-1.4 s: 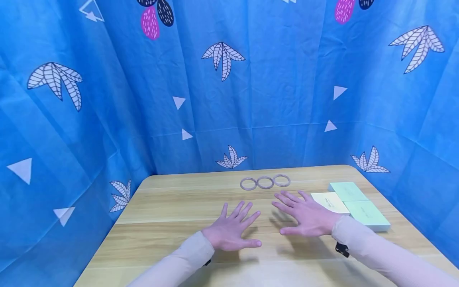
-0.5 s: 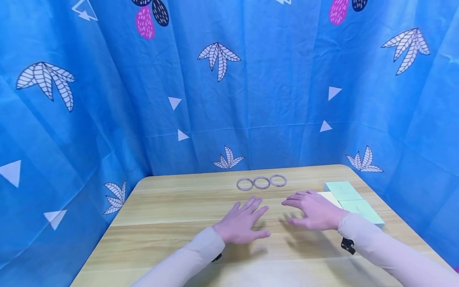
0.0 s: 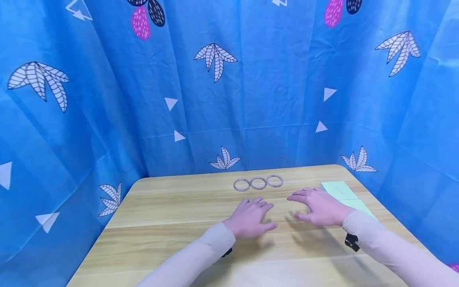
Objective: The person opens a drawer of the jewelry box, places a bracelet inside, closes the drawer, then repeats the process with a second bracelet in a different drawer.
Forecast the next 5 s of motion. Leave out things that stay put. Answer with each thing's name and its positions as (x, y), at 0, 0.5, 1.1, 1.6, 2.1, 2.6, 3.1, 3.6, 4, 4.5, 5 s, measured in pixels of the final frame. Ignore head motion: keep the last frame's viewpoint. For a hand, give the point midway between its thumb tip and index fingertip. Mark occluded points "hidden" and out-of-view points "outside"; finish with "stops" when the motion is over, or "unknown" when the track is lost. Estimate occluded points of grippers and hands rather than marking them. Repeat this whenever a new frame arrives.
cream jewelry box with sliding drawer: (321, 204) (321, 204) (321, 204) (321, 204) (322, 204) (323, 203) (321, 202) (322, 202) (321, 203) (315, 204) (303, 203)
left hand: (273, 215) (286, 208) (298, 203) (306, 201) (310, 203) (313, 204) (313, 204) (313, 204) (312, 205) (306, 204) (294, 202)
right hand: (287, 207) (297, 204) (309, 202) (314, 202) (316, 204) (317, 204) (317, 204) (317, 204) (317, 204) (310, 203) (300, 201)

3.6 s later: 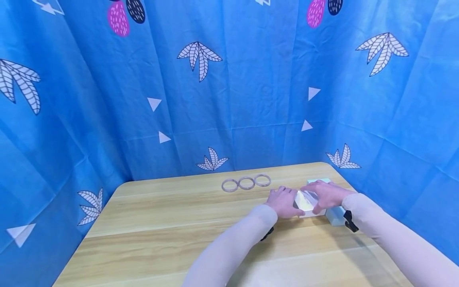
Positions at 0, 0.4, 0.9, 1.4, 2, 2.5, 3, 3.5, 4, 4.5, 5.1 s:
cream jewelry box with sliding drawer: (307, 203) (306, 203) (300, 203) (290, 202) (275, 203) (264, 205) (253, 207) (246, 209) (239, 211) (233, 213) (229, 215)
left hand: (300, 203) (299, 204) (293, 203) (282, 201) (268, 201) (255, 204) (245, 206) (237, 207) (230, 210) (224, 212) (220, 215)
right hand: (304, 202) (304, 203) (297, 202) (287, 200) (273, 201) (260, 204) (249, 206) (242, 206) (235, 209) (229, 212) (225, 214)

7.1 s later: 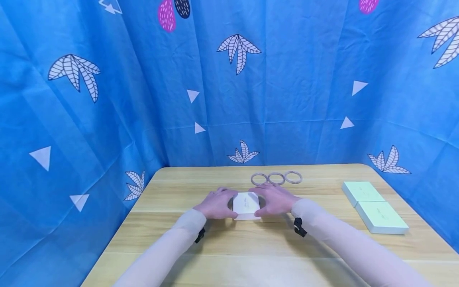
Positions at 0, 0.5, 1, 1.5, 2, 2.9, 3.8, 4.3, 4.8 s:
cream jewelry box with sliding drawer: (247, 206) (241, 205) (237, 203) (231, 202) (229, 202) stops
left hand: (236, 205) (231, 203) (226, 202) (222, 201) (222, 197) (224, 187) stops
right hand: (249, 203) (244, 203) (238, 202) (233, 201) (231, 200) stops

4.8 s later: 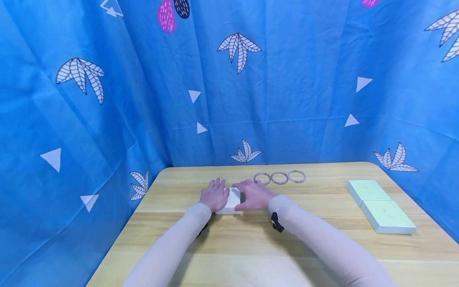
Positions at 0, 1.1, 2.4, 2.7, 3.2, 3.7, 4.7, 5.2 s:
right hand: (230, 198) (238, 201) (240, 203) (242, 203) (244, 204) (245, 203) (255, 202) (257, 201)

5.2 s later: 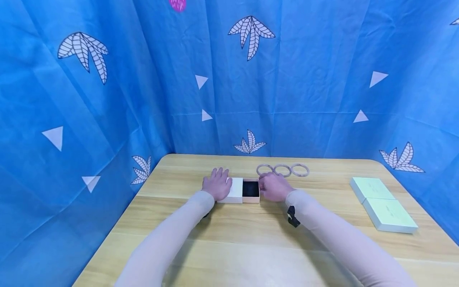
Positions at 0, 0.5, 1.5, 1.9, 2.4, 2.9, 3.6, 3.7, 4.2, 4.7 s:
right hand: (260, 193) (261, 193) (263, 193) (263, 188) (260, 180) (257, 176) stops

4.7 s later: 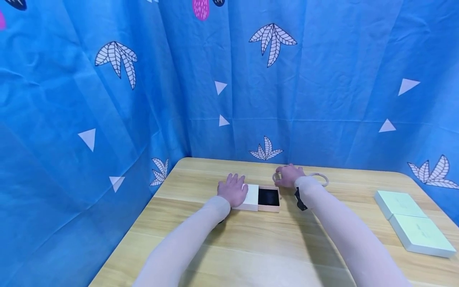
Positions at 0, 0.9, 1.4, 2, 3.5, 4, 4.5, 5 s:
pale purple bangle bracelet: (280, 178) (281, 179) (279, 179) (278, 176) (270, 187) (268, 192) (268, 196) (268, 196)
right hand: (273, 179) (273, 180) (271, 179) (269, 178) (262, 192) (261, 195) stops

